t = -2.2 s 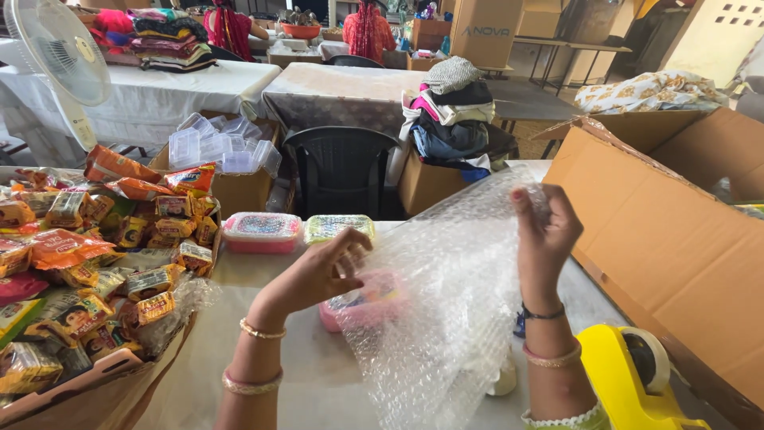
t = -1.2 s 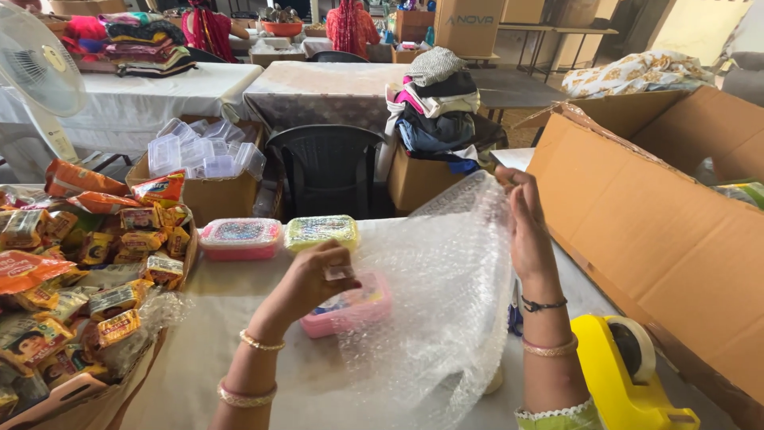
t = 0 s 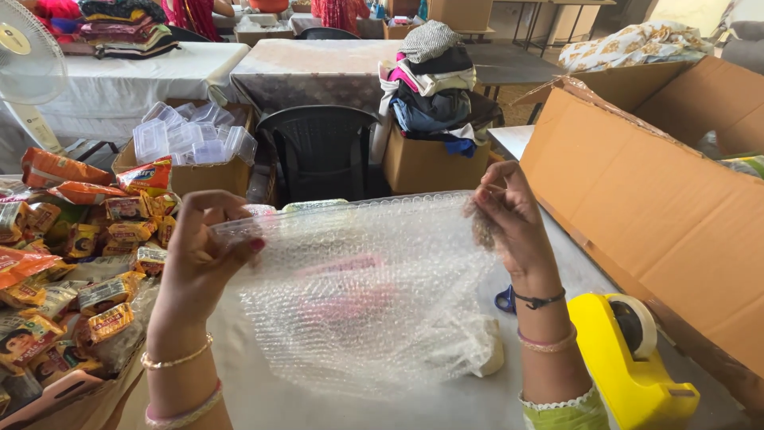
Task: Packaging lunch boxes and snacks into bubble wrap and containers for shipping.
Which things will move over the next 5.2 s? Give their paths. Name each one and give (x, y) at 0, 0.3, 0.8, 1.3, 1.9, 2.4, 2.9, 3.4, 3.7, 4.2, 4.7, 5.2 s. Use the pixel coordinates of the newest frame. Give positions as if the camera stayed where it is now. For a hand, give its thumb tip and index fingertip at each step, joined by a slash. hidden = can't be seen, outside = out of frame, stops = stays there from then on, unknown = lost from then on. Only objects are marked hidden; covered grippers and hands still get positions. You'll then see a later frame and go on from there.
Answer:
clear bubble wrap sheet: (364, 287) (345, 319) (360, 348) (303, 282) (296, 245) (314, 251) (320, 241) (338, 271) (326, 271) (320, 264) (331, 294) (336, 308)
left hand: (265, 243)/(241, 206) (263, 245)/(250, 205) (377, 254)/(368, 237) (228, 199)/(208, 215) (164, 199)/(153, 222) (188, 213)/(171, 225) (202, 211)/(181, 225) (314, 261)/(298, 249) (269, 240)/(242, 232) (202, 205)/(184, 218) (226, 238)/(225, 228) (348, 248)/(343, 234)
right hand: (478, 192)/(487, 180) (420, 209)/(429, 199) (382, 236)/(391, 222) (360, 287)/(348, 243) (402, 226)/(402, 215) (382, 259)/(414, 177) (426, 218)/(425, 182) (369, 285)/(391, 191) (388, 262)/(390, 237) (415, 240)/(404, 234) (394, 252)/(395, 253) (384, 261)/(386, 262)

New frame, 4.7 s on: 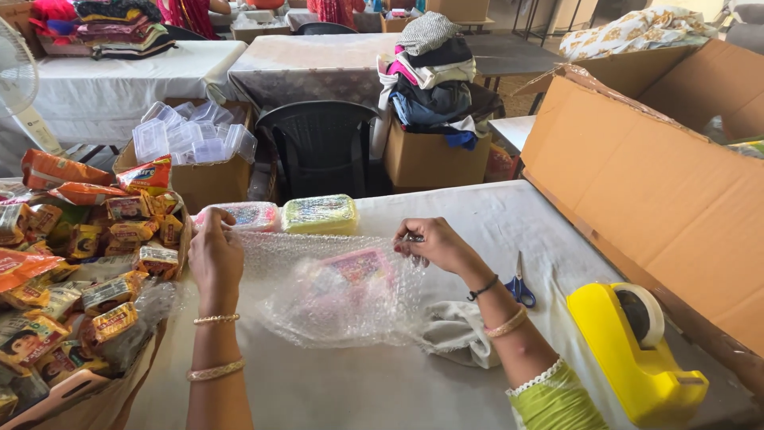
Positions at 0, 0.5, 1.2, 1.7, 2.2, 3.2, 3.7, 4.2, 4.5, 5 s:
clear bubble wrap sheet: (334, 287) (339, 300) (335, 307) (337, 309) (340, 308) (345, 329) (344, 334) (348, 335) stops
blue-handled scissors: (519, 284) (519, 284) (517, 286) (511, 296) (500, 321) (464, 365) (465, 374) (468, 371) (478, 376) (480, 385)
left hand: (228, 232)/(227, 222) (350, 240)/(345, 226) (380, 271)/(377, 263) (381, 279)/(382, 273) (384, 287)/(386, 281) (401, 321)/(407, 311) (406, 335)/(412, 322) (412, 342)/(416, 326) (413, 338)/(416, 323) (417, 341)/(422, 325)
right hand: (396, 243)/(397, 244) (387, 252)/(389, 253) (515, 290)/(522, 283) (517, 308)/(517, 288) (509, 334)/(489, 303) (492, 379)/(452, 376) (485, 402)/(456, 388) (499, 403)/(464, 393) (505, 406)/(471, 397) (503, 422)/(477, 407)

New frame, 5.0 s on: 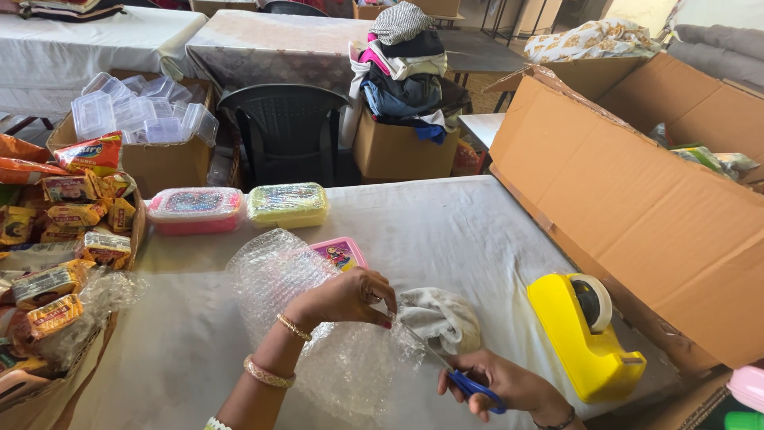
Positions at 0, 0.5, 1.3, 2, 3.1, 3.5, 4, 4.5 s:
clear bubble wrap sheet: (322, 328) (325, 329) (339, 335) stops
left hand: (390, 330)/(395, 315) (396, 334)/(400, 319) (402, 341)/(408, 320) (395, 343)/(392, 324) (379, 334)/(377, 314) (386, 342)/(384, 323) (390, 342)/(390, 320) (378, 338)/(376, 314)
right hand: (471, 405)/(445, 392) (466, 398)/(452, 390) (466, 393)/(453, 383) (474, 394)/(453, 391) (467, 399)/(455, 390) (473, 397)/(455, 387) (455, 393)/(453, 385) (461, 396)/(445, 388)

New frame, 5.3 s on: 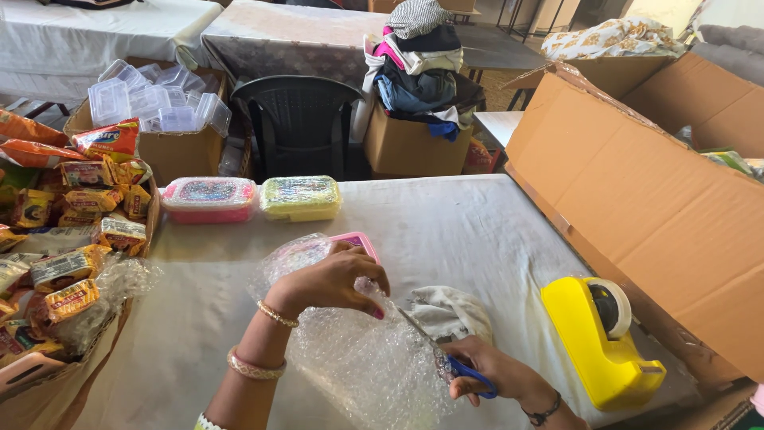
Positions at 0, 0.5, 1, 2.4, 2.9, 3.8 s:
left hand: (384, 323)/(387, 296) (392, 333)/(390, 312) (401, 337)/(399, 310) (385, 326)/(388, 300) (391, 331)/(385, 310) (389, 335)/(387, 312)
right hand: (458, 391)/(454, 383) (470, 390)/(439, 381) (457, 383)/(429, 368) (451, 391)/(443, 374) (463, 395)/(448, 382) (467, 397)/(448, 384)

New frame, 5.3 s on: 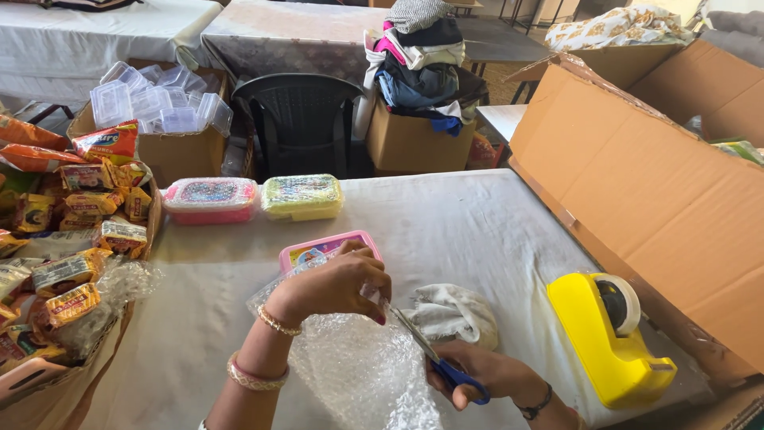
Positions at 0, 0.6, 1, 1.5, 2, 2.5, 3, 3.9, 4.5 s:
blue-handled scissors: (437, 360) (433, 352) (430, 355) (432, 359) (428, 357) (425, 351) (422, 349) (424, 347) (425, 344)
left hand: (386, 329)/(384, 306) (392, 332)/(390, 308) (376, 321)/(379, 293) (380, 323)/(377, 298) (381, 324)/(377, 301) (385, 326)/(382, 301) (374, 303)/(386, 249) (358, 273)/(366, 207) (372, 281)/(384, 217)
right hand: (465, 401)/(440, 382) (444, 389)/(433, 375) (452, 396)/(444, 382) (467, 397)/(436, 384) (462, 391)/(436, 381) (447, 385)/(424, 373) (422, 382)/(409, 364) (431, 389)/(404, 361) (453, 389)/(424, 369)

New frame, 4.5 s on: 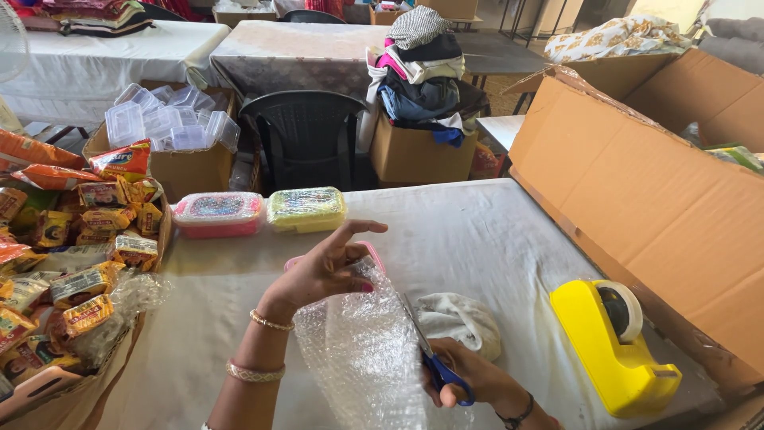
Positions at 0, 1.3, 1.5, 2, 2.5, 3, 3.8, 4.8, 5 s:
clear bubble wrap sheet: (364, 349) (363, 365) (363, 366) (367, 368) (398, 370) (406, 299) (315, 219) (358, 272) (375, 282)
blue-handled scissors: (429, 354) (426, 352) (426, 349) (428, 346) (503, 263) hidden hidden hidden hidden
pink lunch box with cartoon lid: (335, 274) (335, 274) (335, 274) (335, 274) (335, 274) (335, 274) (335, 274) (431, 221) (435, 220)
left hand: (374, 292)/(385, 228) (394, 319)/(417, 256) (398, 327)/(425, 264) (400, 329)/(427, 264) (368, 271)/(372, 246) (301, 220)/(294, 215) (189, 207)/(181, 204) (428, 312)/(447, 304) (429, 321)/(451, 309)
right hand: (456, 399)/(429, 379) (454, 388)/(425, 379) (452, 385)/(429, 378) (452, 379)/(428, 373) (484, 271)/(508, 254) (486, 293)/(506, 265) (412, 196)/(407, 201) (432, 238)/(449, 212) (418, 215)/(410, 219)

